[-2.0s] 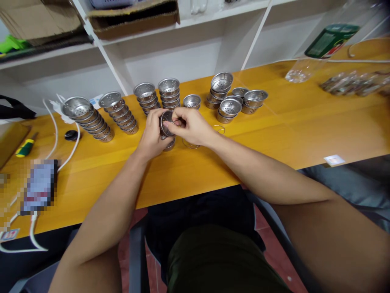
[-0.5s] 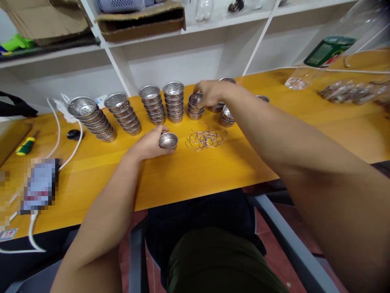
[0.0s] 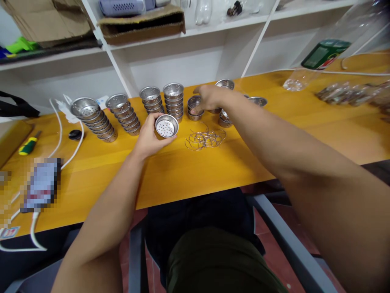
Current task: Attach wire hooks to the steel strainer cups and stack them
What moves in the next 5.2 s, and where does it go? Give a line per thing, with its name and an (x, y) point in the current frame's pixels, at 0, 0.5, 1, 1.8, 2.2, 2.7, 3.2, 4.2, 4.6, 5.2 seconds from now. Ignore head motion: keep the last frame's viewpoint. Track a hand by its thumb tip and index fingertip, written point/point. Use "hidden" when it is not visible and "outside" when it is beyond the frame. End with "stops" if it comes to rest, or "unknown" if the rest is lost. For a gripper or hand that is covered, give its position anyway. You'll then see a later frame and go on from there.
steel strainer cup: (166, 127) (167, 129) (169, 127) (171, 124) (162, 125) (186, 117) (196, 94) stops
steel strainer cup: (225, 85) (225, 85) (225, 85) (225, 85) (225, 85) (225, 85) (223, 86) (221, 88) (236, 53) (170, 127)
left hand: (173, 137)/(164, 117) (174, 135)/(168, 119) (173, 134)/(168, 118) (172, 134)/(164, 117) (173, 134)/(152, 117) (182, 141)/(171, 115) (173, 134)/(169, 118) (171, 132)/(167, 118) (174, 132)/(167, 117) (179, 139)/(168, 119)
right hand: (190, 112)/(193, 97) (164, 135)/(162, 136) (167, 139)/(169, 138) (166, 121)/(179, 132) (180, 139)/(189, 137) (178, 127)/(177, 110) (191, 105)/(195, 97) (213, 97)/(222, 88) (216, 69)/(220, 64) (170, 141)/(167, 134)

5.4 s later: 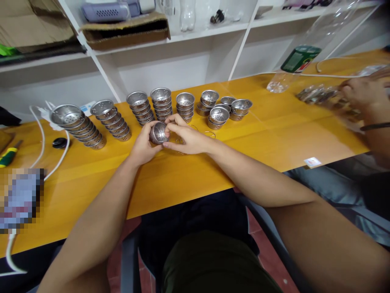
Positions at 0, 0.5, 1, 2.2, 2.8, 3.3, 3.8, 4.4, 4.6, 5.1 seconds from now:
steel strainer cup: (160, 133) (162, 133) (156, 130) (185, 95) stops
steel strainer cup: (209, 98) (209, 98) (209, 98) hidden hidden (214, 79) (161, 134) (164, 135) stops
left hand: (168, 144)/(161, 124) (166, 143)/(163, 124) (167, 140)/(150, 121) (167, 141)/(162, 130) (166, 140)/(161, 129) (167, 142)/(161, 130) (172, 146)/(163, 125) stops
right hand: (162, 145)/(164, 139) (164, 141)/(174, 135) (174, 148)/(175, 137) (181, 110)/(180, 95) (183, 99)/(186, 79) (200, 92)/(208, 74) (158, 146)/(163, 142) (166, 144)/(170, 141) (170, 141)/(169, 137) (167, 143)/(172, 139)

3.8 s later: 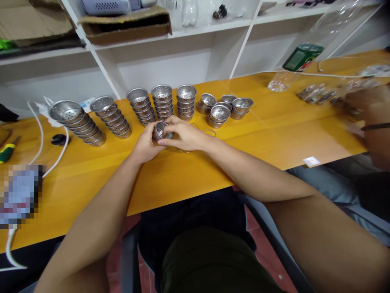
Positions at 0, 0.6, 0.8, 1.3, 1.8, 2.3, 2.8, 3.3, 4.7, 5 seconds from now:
steel strainer cup: (161, 132) (164, 134) (163, 135) (164, 134) (162, 133) (164, 131) (191, 75) (186, 86) stops
steel strainer cup: (207, 101) (207, 101) (207, 101) (207, 101) (207, 101) (207, 101) (207, 101) (207, 101) (236, 50) (169, 132)
steel strainer cup: hidden hidden hidden hidden hidden hidden hidden hidden (222, 54) (158, 135)
left hand: (172, 145)/(164, 124) (171, 146)/(166, 128) (171, 147)/(166, 127) (171, 145)/(166, 126) (170, 144)/(163, 125) (173, 143)/(161, 123) (170, 140)/(163, 123) (168, 140)/(164, 125) (169, 140)/(165, 125) (164, 142)/(163, 118)
right hand: (158, 144)/(163, 140) (166, 142)/(170, 139) (170, 140)/(169, 136) (167, 141)/(172, 138) (171, 140)/(176, 138) (170, 140)/(167, 123) (186, 89)/(186, 77) (184, 97)/(183, 86) (190, 104)/(190, 77) (162, 147)/(149, 115)

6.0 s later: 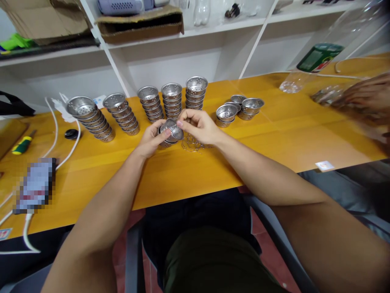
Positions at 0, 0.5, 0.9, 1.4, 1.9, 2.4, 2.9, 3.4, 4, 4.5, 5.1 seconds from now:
steel strainer cup: (172, 131) (169, 125) (165, 122) (166, 122) (180, 122) (173, 137) (175, 141) stops
steel strainer cup: (166, 140) (163, 137) (162, 133) (163, 133) (163, 127) (162, 120) (168, 127) (169, 128) (168, 126) (172, 132) (174, 131)
pile of wire hooks: (196, 144) (196, 144) (208, 135) (215, 135) (214, 136) (212, 137) stops
left hand: (170, 131)/(171, 125) (169, 126)/(167, 118) (163, 122)/(162, 117) (165, 123)/(163, 118) (168, 130)/(162, 119) (173, 133)/(154, 113) (174, 140)/(165, 123) (175, 141)/(164, 126) (173, 139)/(164, 120) (176, 144)/(169, 126) (175, 138)/(175, 125)
right hand: (175, 126)/(183, 127) (190, 132)/(197, 133) (173, 144)/(172, 127) (189, 132)/(188, 134) (175, 135)/(169, 115) (174, 140)/(166, 122) (172, 137)/(173, 133) (173, 135)/(177, 131) (188, 128)/(199, 131) (176, 137)/(171, 128) (174, 140)/(167, 127)

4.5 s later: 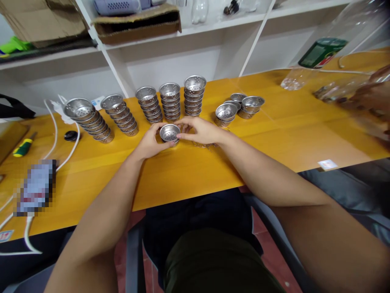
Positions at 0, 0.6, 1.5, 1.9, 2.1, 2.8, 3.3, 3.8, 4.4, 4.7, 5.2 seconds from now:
steel strainer cup: (226, 112) (226, 112) (197, 109) (176, 107) (158, 117) (164, 124) (163, 123) (165, 121) (173, 125) (171, 129) (171, 132)
steel strainer cup: hidden hidden hidden (170, 123) (153, 130) (154, 132) (151, 131) (152, 129) (142, 123) (144, 116) (153, 122)
left hand: (175, 144)/(168, 126) (173, 139)/(174, 125) (165, 129)/(161, 117) (172, 140)/(159, 104) (168, 141)/(157, 110) (171, 140)/(163, 119) (167, 139)/(158, 116) (171, 137)/(160, 113) (158, 129)/(141, 106) (160, 127)/(137, 103) (168, 137)/(150, 107)

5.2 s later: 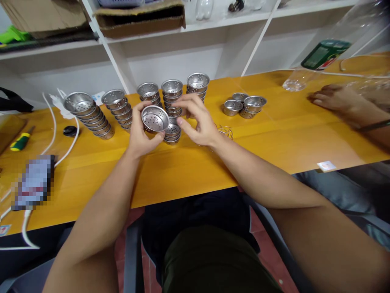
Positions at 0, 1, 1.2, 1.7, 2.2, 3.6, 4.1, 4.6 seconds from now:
steel strainer cup: (155, 120) (165, 127) (161, 116) (170, 120) (170, 121) (170, 121) (170, 121) hidden
steel strainer cup: (232, 107) (232, 107) (232, 107) (232, 107) (232, 107) (233, 104) (233, 94) (170, 119)
left hand: (169, 134)/(152, 104) (173, 144)/(164, 113) (171, 133)/(158, 106) (173, 133)/(164, 110) (171, 132)/(165, 113) (157, 118)/(164, 119) (158, 120)/(160, 113) (178, 137)/(163, 103)
right hand: (171, 128)/(166, 111) (182, 118)/(179, 119) (182, 119)/(189, 118) (180, 124)/(175, 109) (176, 127)/(169, 113) (223, 114)/(230, 101) (222, 107)/(228, 85) (160, 142)/(164, 127)

